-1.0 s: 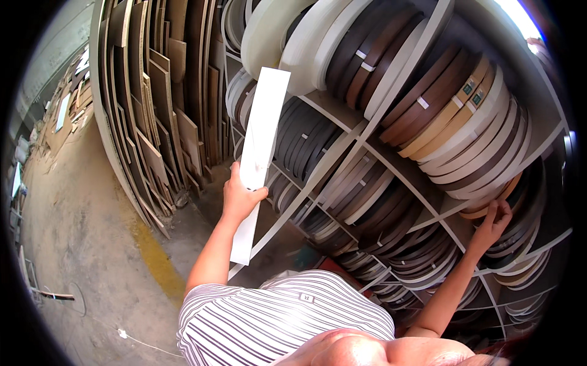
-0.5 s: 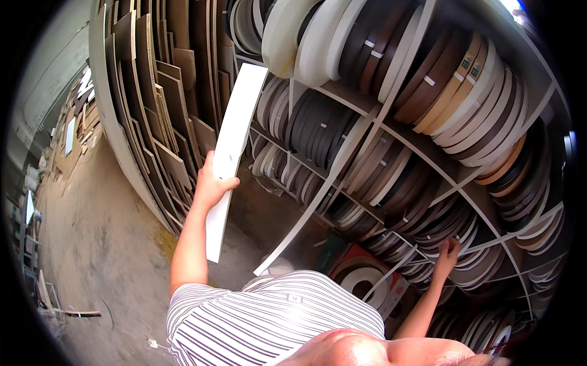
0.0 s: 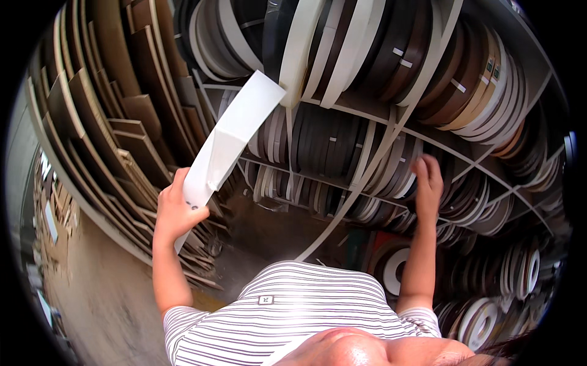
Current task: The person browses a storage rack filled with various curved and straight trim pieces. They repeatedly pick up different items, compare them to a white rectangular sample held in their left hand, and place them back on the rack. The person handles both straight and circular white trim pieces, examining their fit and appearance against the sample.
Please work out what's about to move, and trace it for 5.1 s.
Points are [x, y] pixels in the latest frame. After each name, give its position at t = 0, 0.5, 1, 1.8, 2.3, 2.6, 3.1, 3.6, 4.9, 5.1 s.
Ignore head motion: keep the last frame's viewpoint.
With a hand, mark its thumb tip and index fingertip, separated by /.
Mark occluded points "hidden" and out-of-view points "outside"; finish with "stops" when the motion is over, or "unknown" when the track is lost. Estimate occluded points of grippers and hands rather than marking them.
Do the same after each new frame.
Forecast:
white rectangular sample strip: [220, 146] [210, 114] [223, 101] [260, 92] [221, 100] [189, 151] [179, 316] [195, 346] [223, 361] [224, 362]
white edge banding roll: [299, 48] [299, 48] [299, 48] [293, 40] [294, 32] [305, 47] [238, 194] [207, 303] [205, 324] [205, 322]
left hand: [202, 205]/[193, 172] [168, 161]/[172, 127] [216, 155]/[199, 126] [271, 138]/[248, 111] [243, 147]/[214, 126] [215, 203]/[185, 184] [219, 344]/[189, 341] outside outside outside
right hand: [422, 163]/[420, 158] [285, 20]/outside outside outside/[322, 2] [268, 49]/[312, 24] [261, 126]/[305, 51] [210, 246]/[244, 159] [180, 274]/[175, 289] [170, 304]/[175, 321] [171, 304]/[176, 320]

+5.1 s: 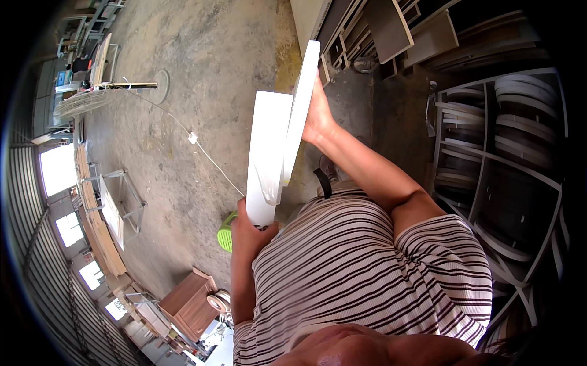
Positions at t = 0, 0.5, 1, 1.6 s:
white rectangular sample strip: [266, 169] [265, 154] [305, 136] [339, 131]
white edge banding roll: [301, 112] [314, 106] [389, 149] [431, 117]
left hand: [274, 220]/[252, 198] [264, 214]/[245, 188] [280, 182]/[276, 157] [325, 166]/[319, 143]
right hand: [315, 69]/[282, 77] [339, 74]/[296, 75] [424, 138]/[398, 131] [444, 118]/[437, 110]

